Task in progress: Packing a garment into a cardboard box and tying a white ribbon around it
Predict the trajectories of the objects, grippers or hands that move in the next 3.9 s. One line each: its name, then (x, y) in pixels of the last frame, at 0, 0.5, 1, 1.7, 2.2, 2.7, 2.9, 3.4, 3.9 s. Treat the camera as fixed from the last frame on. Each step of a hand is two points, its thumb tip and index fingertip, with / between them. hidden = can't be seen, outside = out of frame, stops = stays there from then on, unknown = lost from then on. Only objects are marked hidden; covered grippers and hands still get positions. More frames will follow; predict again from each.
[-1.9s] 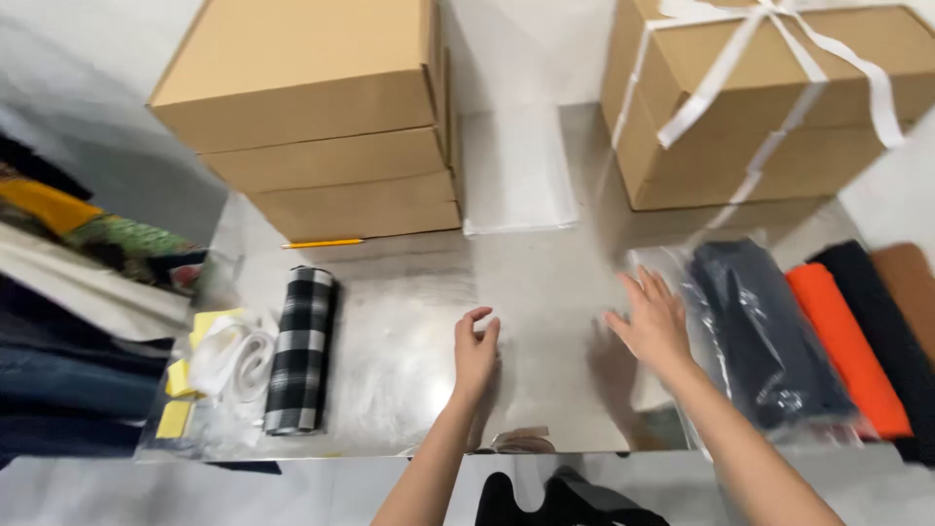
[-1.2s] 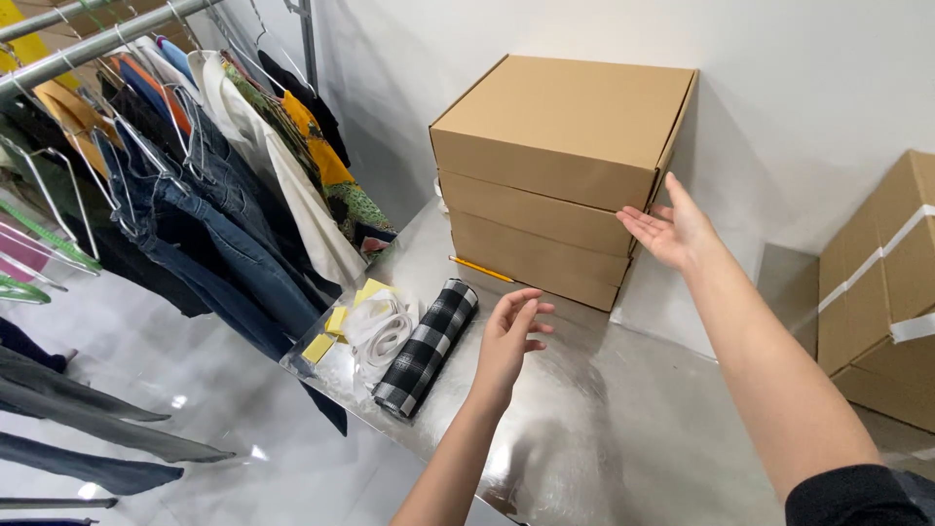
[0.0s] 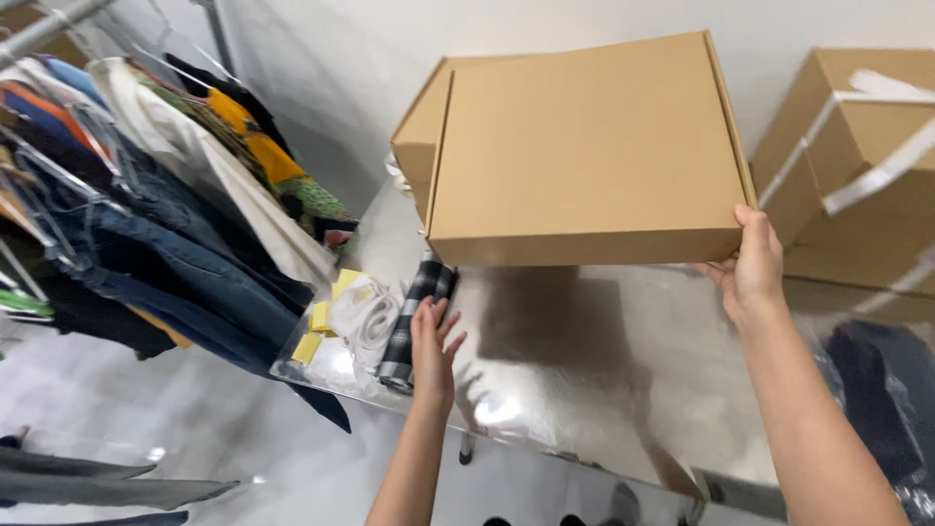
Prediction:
brown cardboard mailer box: (584, 153) (628, 379) (615, 398) (612, 416) (641, 403) (630, 318) (616, 300) (606, 285) (568, 250)
navy garment in clear plastic bag: (881, 402) (881, 402) (881, 402) (881, 402) (881, 402) (881, 402) (881, 402) (881, 402) outside
left hand: (424, 311)/(430, 298) (459, 417)/(486, 390) (480, 450)/(471, 424) (465, 439)/(470, 416) (483, 430)/(478, 428) (480, 390)/(487, 348) (477, 389)/(476, 348) (479, 379)/(466, 346) (511, 372)/(516, 348)
right hand: (740, 212)/(730, 211) (809, 473)/(794, 457) (776, 515)/(767, 525) outside (835, 483)/(920, 465) (761, 224)/(816, 182) (722, 150)/(809, 122) (618, 258)/(626, 213) outside

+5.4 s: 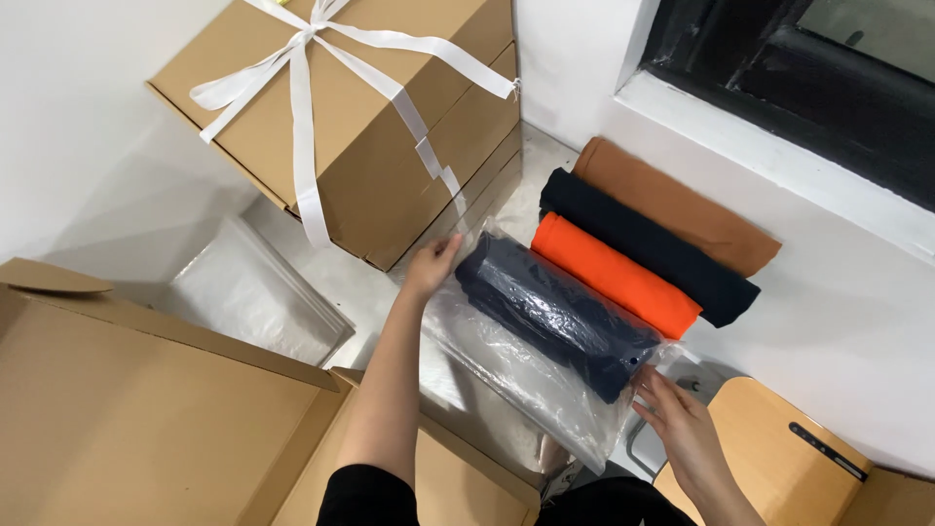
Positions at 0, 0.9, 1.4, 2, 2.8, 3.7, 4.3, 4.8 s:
brown cardboard mailer box: (234, 431) (234, 431) (234, 431) (234, 431) (234, 431) (282, 474) outside outside
navy garment in clear plastic bag: (552, 321) (544, 330) outside outside outside outside outside hidden
left hand: (459, 236)/(455, 241) (463, 246)/(463, 282) outside outside outside outside outside outside
right hand: (655, 375)/(638, 365) (638, 367)/(622, 371) (565, 430)/(552, 417) outside outside/(397, 497) (206, 455)/(198, 399) outside/(319, 486) outside

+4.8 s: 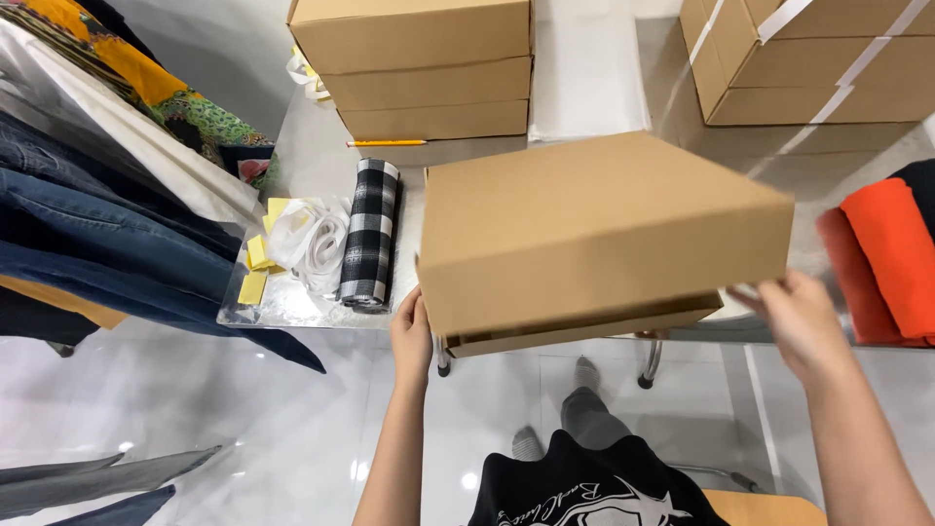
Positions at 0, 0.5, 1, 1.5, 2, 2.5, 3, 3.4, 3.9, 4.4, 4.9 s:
brown cardboard mailer box: (584, 241) (568, 256) (565, 266) (575, 281) (589, 266) (594, 157) (587, 64) (581, 37) (581, 30) stops
left hand: (423, 300)/(432, 281) (423, 307)/(419, 287) (472, 331)/(433, 295) (461, 338)/(442, 316) (453, 306)/(451, 280) (356, 159)/(384, 170) (421, 73)/(407, 60) (418, 47)/(400, 31) (415, 54)/(392, 42) (418, 58)/(401, 51) (412, 64)/(395, 46)
right hand: (755, 284)/(733, 262) (726, 364)/(722, 339) (704, 292)/(716, 279) (705, 310)/(711, 310) (759, 285)/(748, 289) (897, 115)/(770, 120) (731, 56)/(742, 50) (728, 29)/(734, 25) (731, 25)/(734, 17) (732, 27)/(751, 8) (719, 23)/outside

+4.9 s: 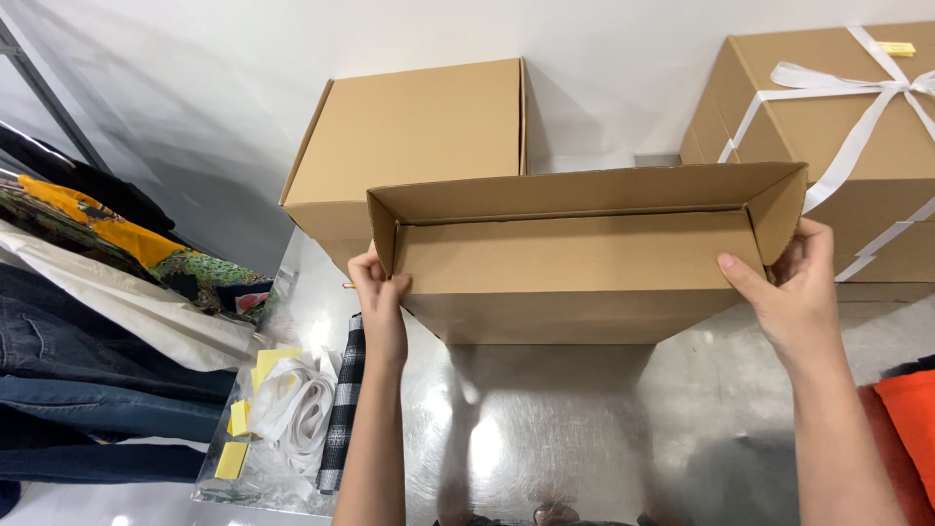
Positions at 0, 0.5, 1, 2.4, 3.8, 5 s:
brown cardboard mailer box: (581, 256) (581, 250) (575, 295) outside outside outside
long white ribbon: (292, 409) (292, 409) (292, 409) (292, 409) (302, 404) outside
left hand: (403, 283)/(386, 261) (363, 258)/(399, 204) (346, 281)/(407, 270) (439, 522)/(415, 483) (309, 423)/(307, 388) outside
right hand: (728, 259)/(779, 227) (714, 256)/(731, 208) (738, 266)/(738, 241) (617, 523)/(638, 482) outside/(435, 481) outside/(437, 484)

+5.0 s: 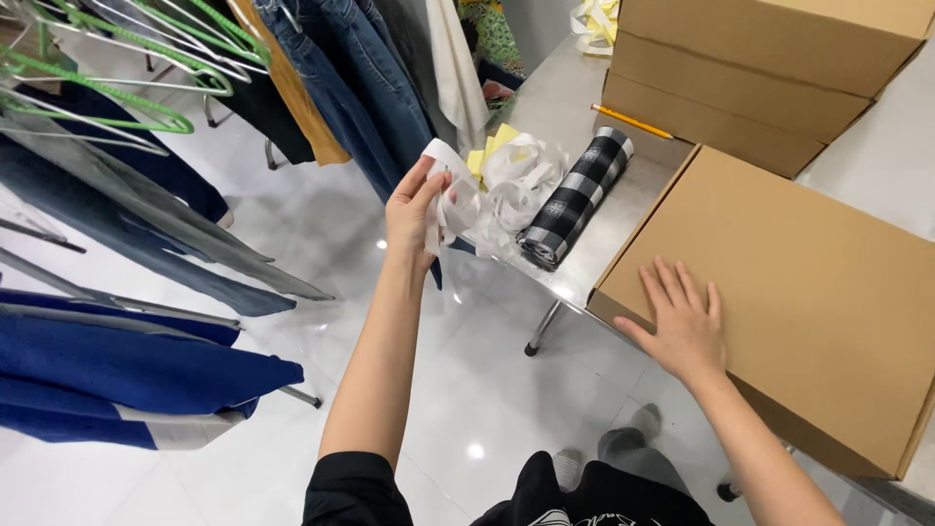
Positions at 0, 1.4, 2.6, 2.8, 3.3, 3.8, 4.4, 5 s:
long white ribbon: (460, 202) (363, 456) outside outside outside outside (411, 507) (322, 522)
left hand: (444, 177)/(430, 159) outside/(228, 499) outside/(232, 525) outside/(236, 509) (47, 524)/(42, 491) (336, 495)/(374, 482) outside (270, 470)/(279, 424)
right hand: (615, 320)/(640, 270) (495, 399)/(490, 398) (355, 525)/(379, 454) outside/(279, 515) (457, 494)/(468, 505) (321, 514)/(310, 478) (504, 368)/(486, 377) (416, 504)/(414, 503)

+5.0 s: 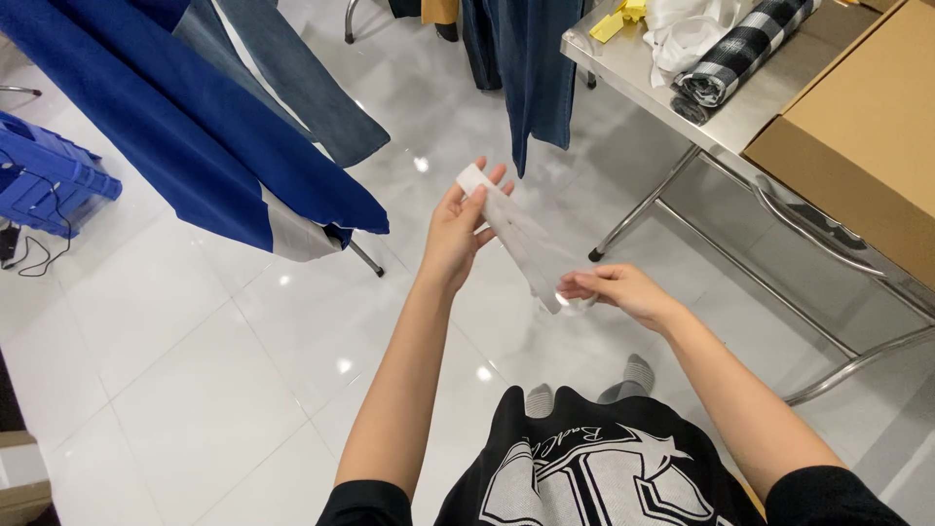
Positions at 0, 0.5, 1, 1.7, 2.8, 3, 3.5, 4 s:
long white ribbon: (519, 245) (546, 294) (604, 232) (656, 216) (603, 218) (624, 227) (849, 264) outside
left hand: (484, 187)/(483, 159) (407, 241)/(417, 241) (525, 292)/(521, 280) (580, 250)/(583, 261) (555, 197)/(547, 216) (545, 208)/(537, 225) (695, 208)/(674, 219) (857, 151)/(827, 156)
right hand: (572, 276)/(562, 282) (687, 180)/(679, 162) (688, 139)/(644, 129) (770, 194)/(774, 145) (662, 250)/(675, 269) (716, 243)/(710, 258) outside outside

